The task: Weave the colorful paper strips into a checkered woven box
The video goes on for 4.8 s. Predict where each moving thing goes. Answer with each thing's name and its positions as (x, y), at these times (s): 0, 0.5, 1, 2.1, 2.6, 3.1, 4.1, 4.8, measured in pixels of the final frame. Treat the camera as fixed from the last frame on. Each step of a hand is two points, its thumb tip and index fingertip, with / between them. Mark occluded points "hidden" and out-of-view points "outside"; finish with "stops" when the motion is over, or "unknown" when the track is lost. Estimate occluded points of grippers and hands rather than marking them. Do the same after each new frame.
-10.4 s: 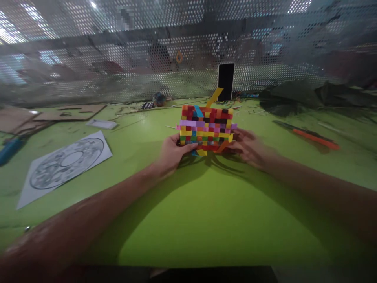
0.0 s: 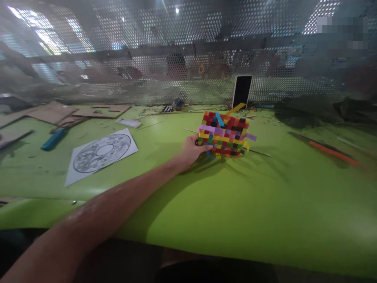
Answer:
multicolored woven paper box: (223, 134) (224, 137) (216, 154) (218, 148) (214, 155) (219, 153) (242, 122) (229, 125)
left hand: (216, 147)/(212, 140) (213, 147)/(210, 138) (210, 149)/(209, 140) (205, 129)/(206, 135) (212, 134)/(204, 138) (212, 137)/(207, 140) (201, 139)/(200, 135) (221, 140)/(220, 144)

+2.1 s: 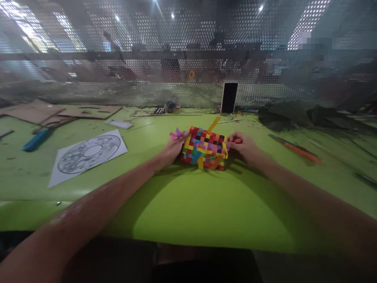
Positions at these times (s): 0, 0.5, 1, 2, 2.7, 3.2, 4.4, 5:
multicolored woven paper box: (206, 149) (202, 155) (206, 153) (226, 125) (214, 127) (212, 125) (207, 126) (205, 126)
left hand: (193, 130)/(195, 136) (199, 135)/(192, 139) (199, 139)/(195, 141) (189, 140)/(188, 136) (207, 140)/(207, 145) (201, 138)/(201, 138) (194, 135)/(196, 129) (197, 135)/(197, 129)
right hand: (223, 144)/(231, 142) (219, 150)/(218, 143) (222, 146)/(220, 140) (251, 127)/(248, 133) (239, 136)/(236, 137) (234, 137)/(232, 141) (224, 141)/(227, 135) (224, 140)/(224, 130)

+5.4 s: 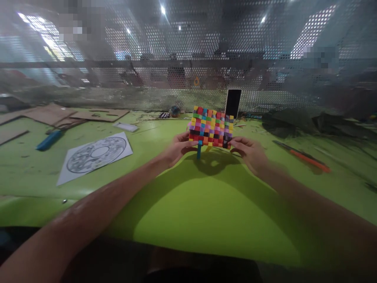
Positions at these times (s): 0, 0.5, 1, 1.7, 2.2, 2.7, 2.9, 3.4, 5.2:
multicolored woven paper box: (211, 128) (211, 135) (213, 135) (203, 150) (203, 151) (211, 140) (207, 136) (205, 136) (215, 135)
left hand: (199, 143)/(200, 134) (193, 141)/(198, 137) (192, 139)/(194, 133) (195, 145)/(194, 137) (190, 135)/(191, 133) (191, 146)/(195, 131) (195, 145)/(195, 140) (200, 149)/(196, 144) (202, 148)/(196, 148)
right hand: (230, 142)/(231, 144) (225, 146)/(225, 137) (223, 151)/(224, 150) (225, 153)/(225, 159) (218, 153)/(219, 139) unknown

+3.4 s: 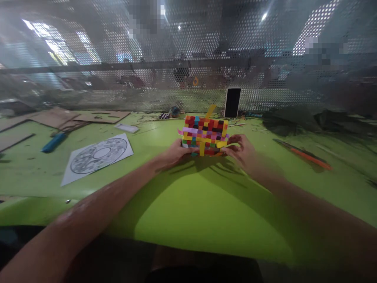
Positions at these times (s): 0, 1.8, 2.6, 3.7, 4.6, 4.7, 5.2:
multicolored woven paper box: (204, 136) (214, 135) (212, 139) (205, 170) (211, 170) (210, 172) (210, 168)
left hand: (200, 149)/(196, 144) (201, 147)/(196, 147) (189, 142)/(194, 123) (203, 145)/(196, 144) (198, 149)/(199, 147) (200, 151)/(197, 151) (199, 142)/(195, 142)
right hand: (221, 148)/(227, 143) (222, 149)/(221, 145) (221, 153)/(222, 149) (218, 156)/(218, 156) (220, 156)/(222, 154) stops

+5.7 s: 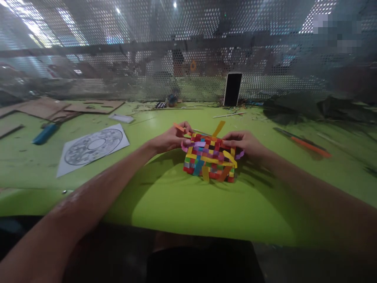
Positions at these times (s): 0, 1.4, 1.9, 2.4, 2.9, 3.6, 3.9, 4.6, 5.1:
multicolored woven paper box: (211, 158) (211, 143) (209, 137) (205, 130) (202, 127) (202, 126) (203, 125) (206, 127) (200, 124)
left hand: (193, 142)/(188, 134) (195, 151)/(202, 139) (198, 134)/(199, 134) (201, 140)/(198, 135) (201, 140)/(196, 136) (198, 140)/(198, 136) (200, 140)/(199, 134) (203, 146)/(201, 141) (202, 141)/(198, 137)
right hand: (220, 144)/(221, 143) (224, 131)/(225, 130) (229, 125)/(227, 130) (222, 137)/(229, 134) (223, 136)/(221, 134) (218, 143)/(221, 137) (223, 136)/(226, 136) (217, 139)/(221, 142) (220, 137)/(224, 134)

